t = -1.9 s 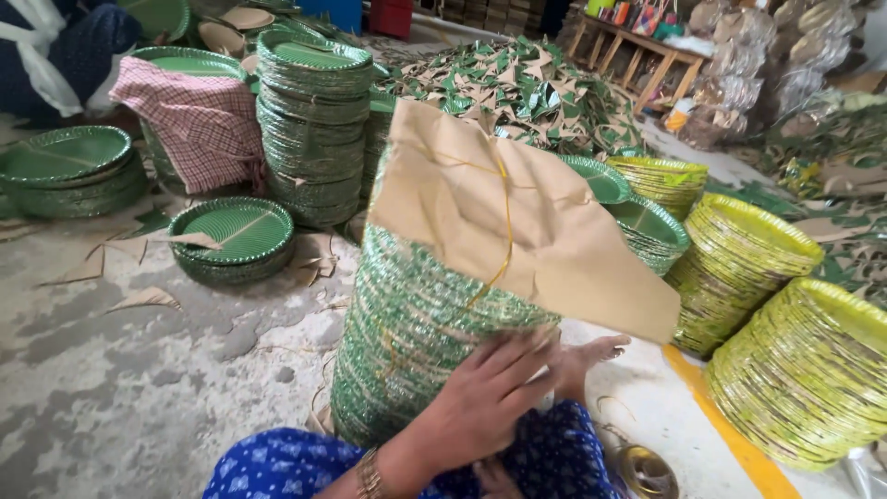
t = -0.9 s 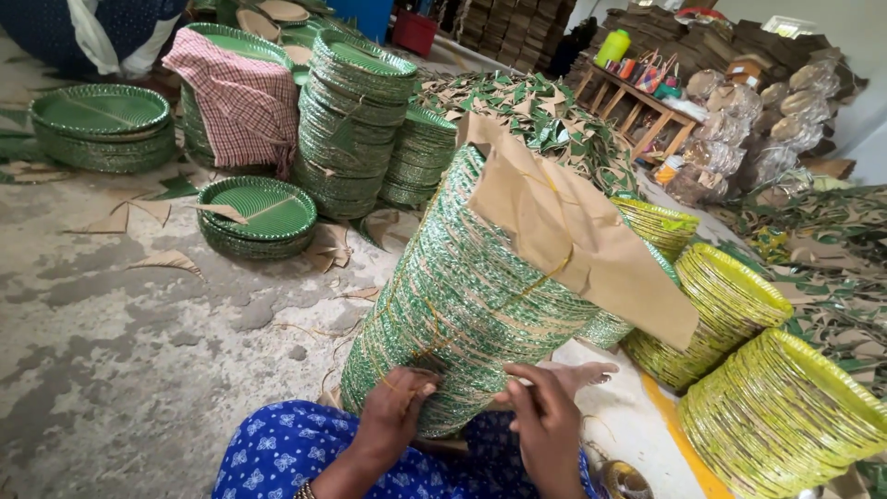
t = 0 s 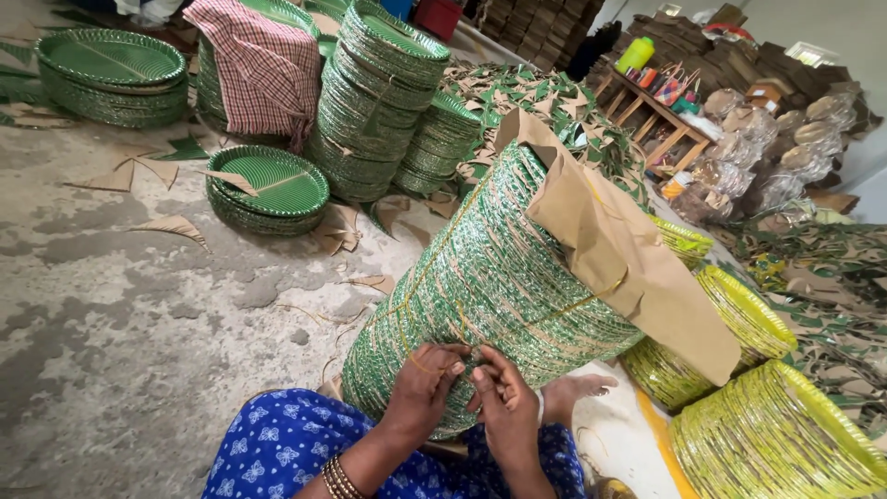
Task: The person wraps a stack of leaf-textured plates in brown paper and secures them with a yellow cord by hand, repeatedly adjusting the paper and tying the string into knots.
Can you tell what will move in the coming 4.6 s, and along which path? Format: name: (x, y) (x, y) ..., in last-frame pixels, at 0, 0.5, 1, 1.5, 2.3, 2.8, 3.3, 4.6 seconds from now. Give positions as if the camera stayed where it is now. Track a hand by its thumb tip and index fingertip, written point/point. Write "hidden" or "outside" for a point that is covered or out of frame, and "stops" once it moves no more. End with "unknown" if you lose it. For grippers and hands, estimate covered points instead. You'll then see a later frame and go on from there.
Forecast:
tall stack of green plates topped with brown paper: (496, 281) (494, 284) (493, 284) (492, 285) (521, 293) (585, 301) (609, 313) (555, 298)
yellow cord: (471, 347) (480, 346) (479, 350) (488, 357) (504, 358) (576, 369) (639, 425) (584, 401)
left hand: (464, 367)/(460, 367) (461, 351)/(465, 355) (460, 346)/(462, 355) (465, 346)/(465, 347) (489, 359)/(486, 355) (629, 331)/(620, 294) (669, 297)/(641, 291) (526, 460)/(533, 452)
right hand: (476, 374)/(483, 348) (490, 368)/(500, 344) (476, 375)/(490, 350) (464, 390)/(471, 363) (483, 387)/(489, 381) (503, 450)/(518, 447) outside unknown

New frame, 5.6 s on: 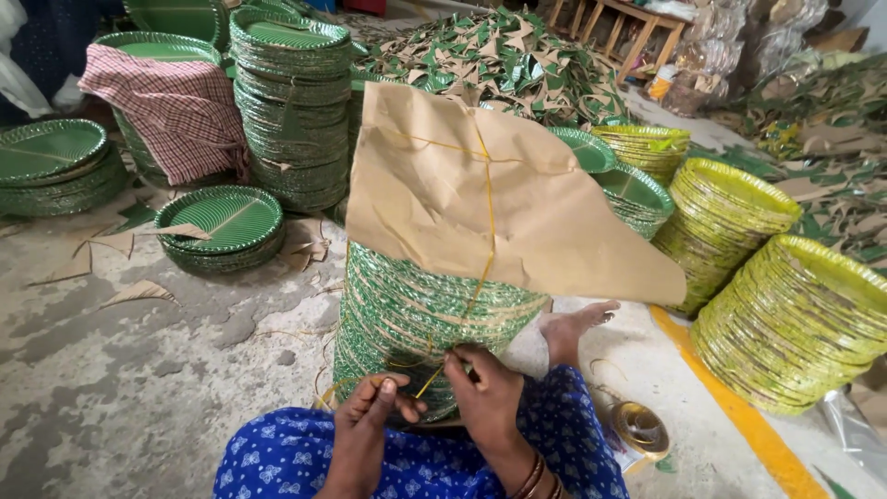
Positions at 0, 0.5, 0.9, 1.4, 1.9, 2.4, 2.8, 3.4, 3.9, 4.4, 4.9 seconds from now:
tall stack of green plates topped with brown paper: (450, 263) (434, 259) (429, 258) (425, 255) (453, 257) (470, 274) (469, 263) (526, 259) (510, 238) (495, 240) (447, 253)
yellow cord: (441, 365) (431, 353) (429, 350) (407, 316) (431, 314) (430, 366) (431, 386) (446, 382) (496, 371) (490, 393) (460, 386)
left hand: (392, 383)/(409, 383) (426, 402)/(443, 405) (374, 327)/(391, 329) (419, 308)/(431, 308) (436, 321)/(447, 315) (394, 353)/(412, 361) (427, 426)/(441, 427) (519, 323)/(506, 277) (534, 264)/(492, 230) (513, 272)/(487, 240) (434, 377)/(447, 353)
right hand: (450, 355)/(452, 353) (433, 351)/(431, 352) (440, 358)/(428, 357) (440, 376)/(429, 342) (431, 386)/(430, 334) (418, 401)/(410, 377) (448, 408)/(435, 379) (455, 420)/(441, 411) (545, 403)/(550, 410) (558, 410)/(555, 425) (457, 496)/(463, 496)

